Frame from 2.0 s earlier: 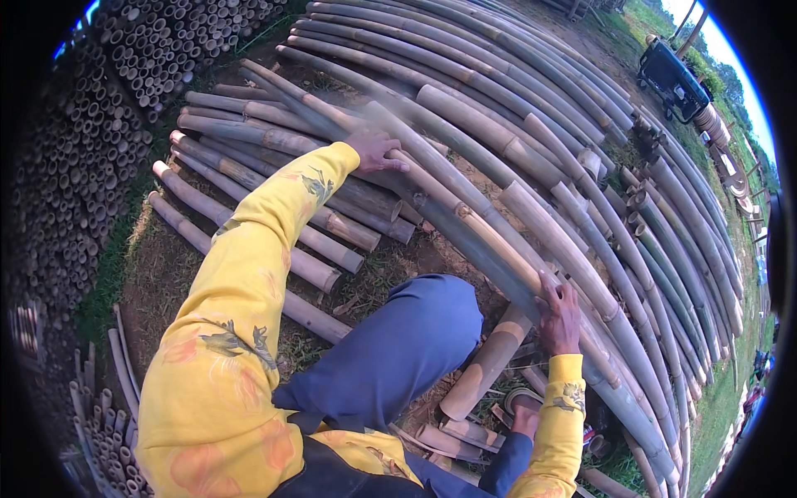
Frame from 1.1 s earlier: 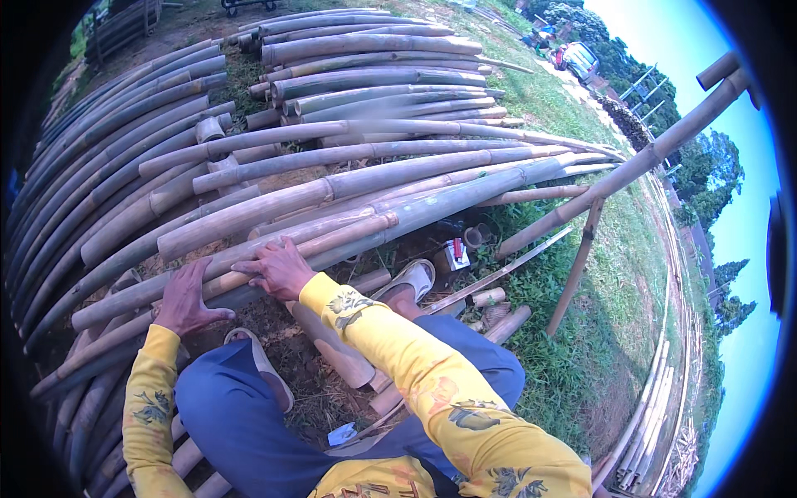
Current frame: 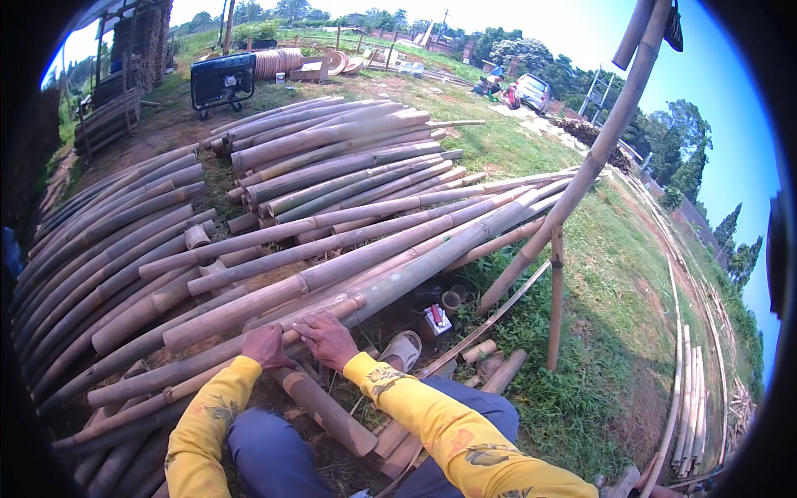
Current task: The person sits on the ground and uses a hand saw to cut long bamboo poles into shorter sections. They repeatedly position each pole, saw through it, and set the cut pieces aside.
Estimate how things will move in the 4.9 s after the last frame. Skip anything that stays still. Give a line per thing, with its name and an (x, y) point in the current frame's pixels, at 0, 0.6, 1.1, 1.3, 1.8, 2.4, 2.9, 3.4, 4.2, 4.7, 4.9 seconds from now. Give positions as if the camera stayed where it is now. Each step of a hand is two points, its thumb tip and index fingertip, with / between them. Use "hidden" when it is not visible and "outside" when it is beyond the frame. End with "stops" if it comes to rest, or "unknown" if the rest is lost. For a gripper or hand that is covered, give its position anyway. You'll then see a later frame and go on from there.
hand saw: hidden hidden hidden (498, 413) (480, 435) (516, 457) (461, 358) (354, 338) (350, 339) (354, 346) (385, 387)
thin tan split bamboo stick: (237, 364) (236, 363) (219, 369) (222, 364) (221, 363) (227, 367) (220, 373) stops
left hand: (298, 369)/(277, 334) (282, 371)/(267, 350) (251, 380)/(236, 353) (246, 377)/(234, 348) (238, 381)/(224, 347) (254, 385)/(236, 359) stops
right hand: (303, 338)/(296, 324) (513, 381)/(518, 366) (466, 488)/(472, 480) (461, 492)/(467, 484) (449, 486)/(455, 480) (503, 494)/(507, 494) (482, 440)/(487, 440) (380, 393)/(391, 392) (376, 393)/(384, 393) (388, 404)/(393, 400) (414, 430)/(411, 418)

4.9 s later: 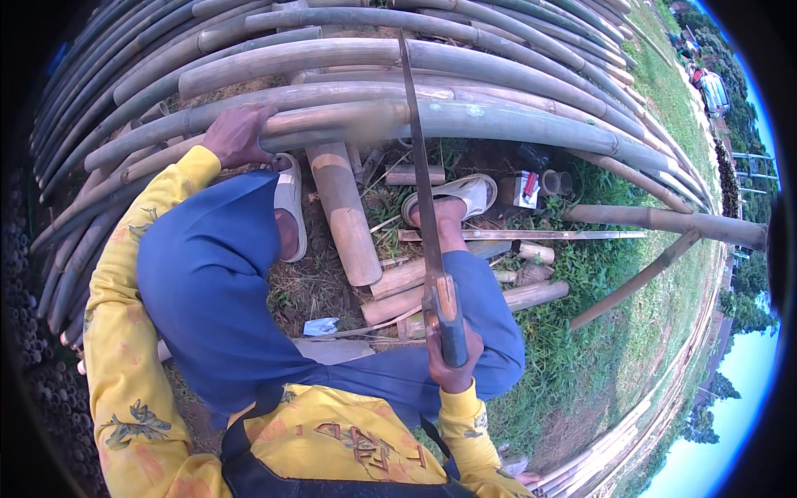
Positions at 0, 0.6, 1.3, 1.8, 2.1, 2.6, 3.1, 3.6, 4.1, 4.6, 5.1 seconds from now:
hand saw: (430, 230) (428, 143) (429, 138) (427, 230) (426, 137) (424, 145) (422, 154) (421, 176) (418, 186) (417, 195) (422, 137)
long thick green bamboo pole: (405, 121) (405, 121) (405, 121) (401, 117) (408, 117) (408, 117) (407, 117) (406, 119) (403, 117) (402, 114) (359, 115)
thin tan split bamboo stick: (232, 132) (235, 129) (199, 98) (212, 109) stops
left hand: (270, 156)/(272, 112) (273, 153)/(277, 110) (289, 118)/(288, 82) (296, 150)/(291, 109) (298, 148)/(297, 104) (297, 146)/(297, 102) (297, 147)/(294, 106) (295, 144)/(295, 102) (295, 142)/(297, 99) (294, 142)/(297, 97) (299, 148)/(300, 105)
right hand: (428, 312)/(435, 297) (428, 241)/(434, 228) (427, 223)/(431, 222) (421, 321)/(428, 305) (419, 236)/(427, 233) (416, 243)/(423, 244) (416, 253)/(422, 250) (416, 273)/(423, 267) (417, 281)/(422, 270) (418, 287)/(423, 278) (419, 228)/(425, 225)

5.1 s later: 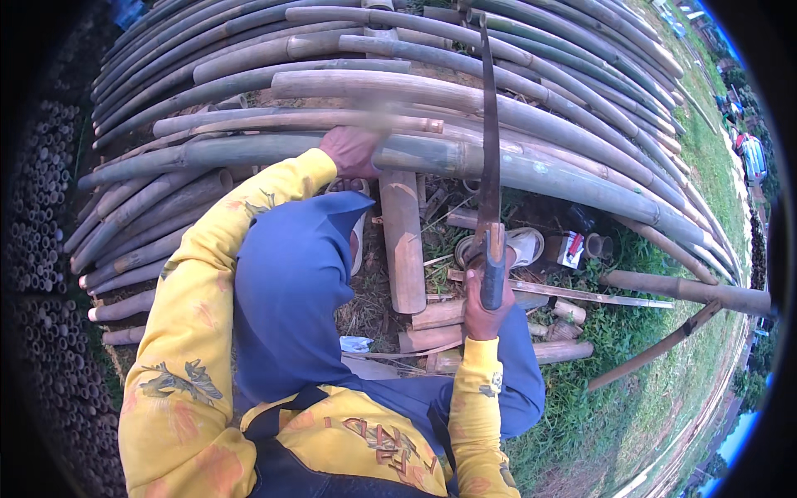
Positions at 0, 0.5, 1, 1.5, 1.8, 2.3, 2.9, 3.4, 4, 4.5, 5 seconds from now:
hand saw: (489, 187) (504, 196) (503, 128) (491, 133) (492, 131) (495, 127) (482, 199) (472, 248) (473, 256) (477, 221) (480, 187)
long thick green bamboo pole: (442, 157) (428, 154) (456, 83) (465, 109) (479, 112) (481, 118) (479, 122) (475, 142) (472, 151) stops
left hand: (377, 173)/(385, 133) (361, 169)/(368, 130) (366, 88)/(372, 50) (380, 107)/(392, 67) (401, 110)/(412, 78) (400, 120)/(406, 91) (399, 128)/(400, 95) (393, 146)/(396, 114) (381, 157)/(397, 121) stops
right hand: (476, 270)/(482, 269) (487, 290)/(491, 291) (476, 222)/(484, 227) (469, 214)/(477, 216) (467, 215)/(474, 217) (472, 217)/(477, 216) (458, 290)/(468, 287) (447, 344)/(457, 336) (450, 347)/(460, 339) (460, 306)/(468, 305) (459, 284)/(466, 284)

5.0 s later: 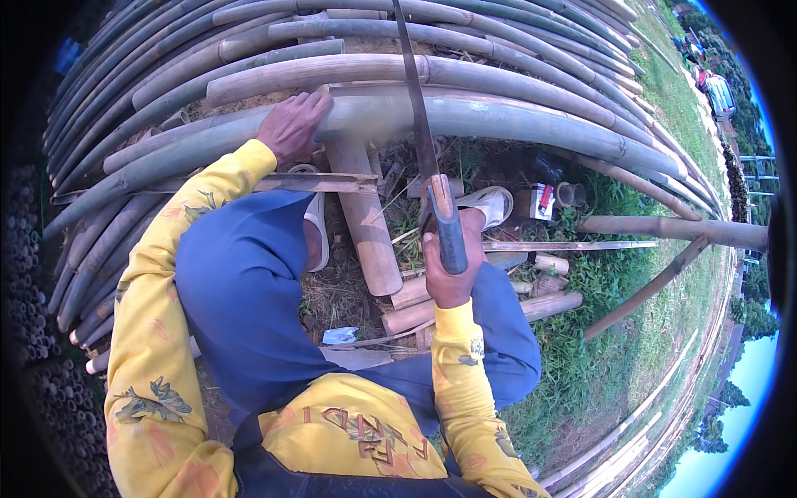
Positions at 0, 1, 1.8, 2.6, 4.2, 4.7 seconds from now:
hand saw: (426, 152) (418, 186) (424, 150) (424, 181) (417, 171) (420, 114)
left hand: (315, 141)/(327, 101) (311, 134)/(323, 94) (316, 140)/(328, 99) (316, 150)/(327, 108) (316, 129)/(323, 90) (319, 122)/(323, 87)
right hand: (424, 256)/(431, 255) (417, 277)/(429, 274) (418, 247)/(426, 245) (416, 265)/(426, 264) (410, 253)/(418, 256) (403, 205)/(411, 206)

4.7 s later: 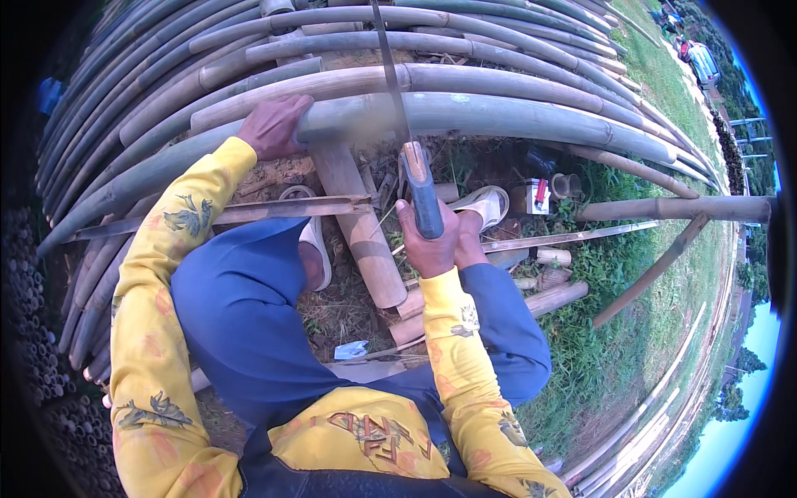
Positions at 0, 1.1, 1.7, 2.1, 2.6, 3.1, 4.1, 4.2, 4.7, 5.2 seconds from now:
hand saw: (403, 124) (409, 234) (404, 178) (404, 210) (366, 166) (350, 164) (390, 209) (400, 233) (388, 252) (399, 209)
long thick green bamboo pole: (398, 113) (390, 116) (394, 116) (387, 116) (360, 118) (340, 125) (365, 114) (370, 111) (362, 115) (382, 115)
left hand: (305, 143)/(304, 107) (298, 150)/(305, 106) (299, 148)/(307, 104) (298, 149)/(307, 105) (263, 161)/(269, 114) (258, 173)/(260, 131) (300, 153)/(301, 113) (301, 149)/(302, 108) (298, 161)/(296, 115) (312, 156)/(313, 111)
right hand: (397, 218)/(405, 218) (406, 315)/(417, 298) (401, 264)/(409, 257) (401, 290)/(409, 283) (376, 247)/(385, 248) (365, 251)/(373, 250) (399, 305)/(407, 298) (406, 316)/(416, 307) (384, 350)/(398, 332) (392, 312)/(406, 294)

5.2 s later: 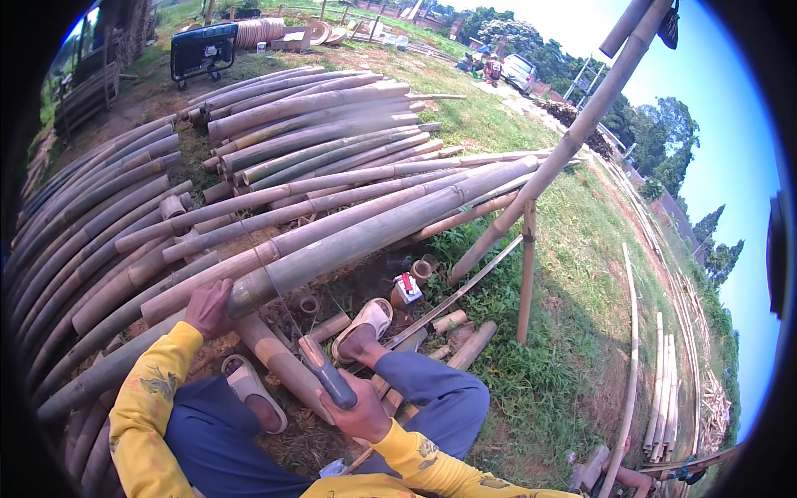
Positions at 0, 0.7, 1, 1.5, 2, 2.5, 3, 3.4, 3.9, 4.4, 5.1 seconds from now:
hand saw: (296, 330) (301, 340) (284, 323) (298, 348) (298, 343) (286, 323) (279, 295) (286, 323) (285, 300) (269, 292) (298, 342)
long thick green bamboo pole: (270, 280) (260, 277) (255, 277) (251, 274) (254, 277) (263, 280) (267, 279) (249, 282) (266, 283) (262, 276) (255, 280)
left hand: (236, 323)/(226, 290) (223, 316)/(216, 284) (217, 317)/(211, 284) (210, 314)/(205, 284) (216, 316)/(209, 287) (220, 317)/(216, 288) (222, 316)/(217, 287) (215, 316)/(213, 282) (221, 317)/(220, 284) (224, 310)/(220, 280) (221, 317)/(216, 285)
right hand: (322, 395)/(326, 381) (332, 404)/(332, 385) (319, 394)/(318, 377) (330, 409)/(330, 393) (339, 402)/(338, 382) (313, 378)/(317, 374) (300, 355)/(303, 348) (311, 373)/(317, 368) (299, 355)/(305, 351) (295, 353)/(299, 348) (331, 393)/(329, 380)

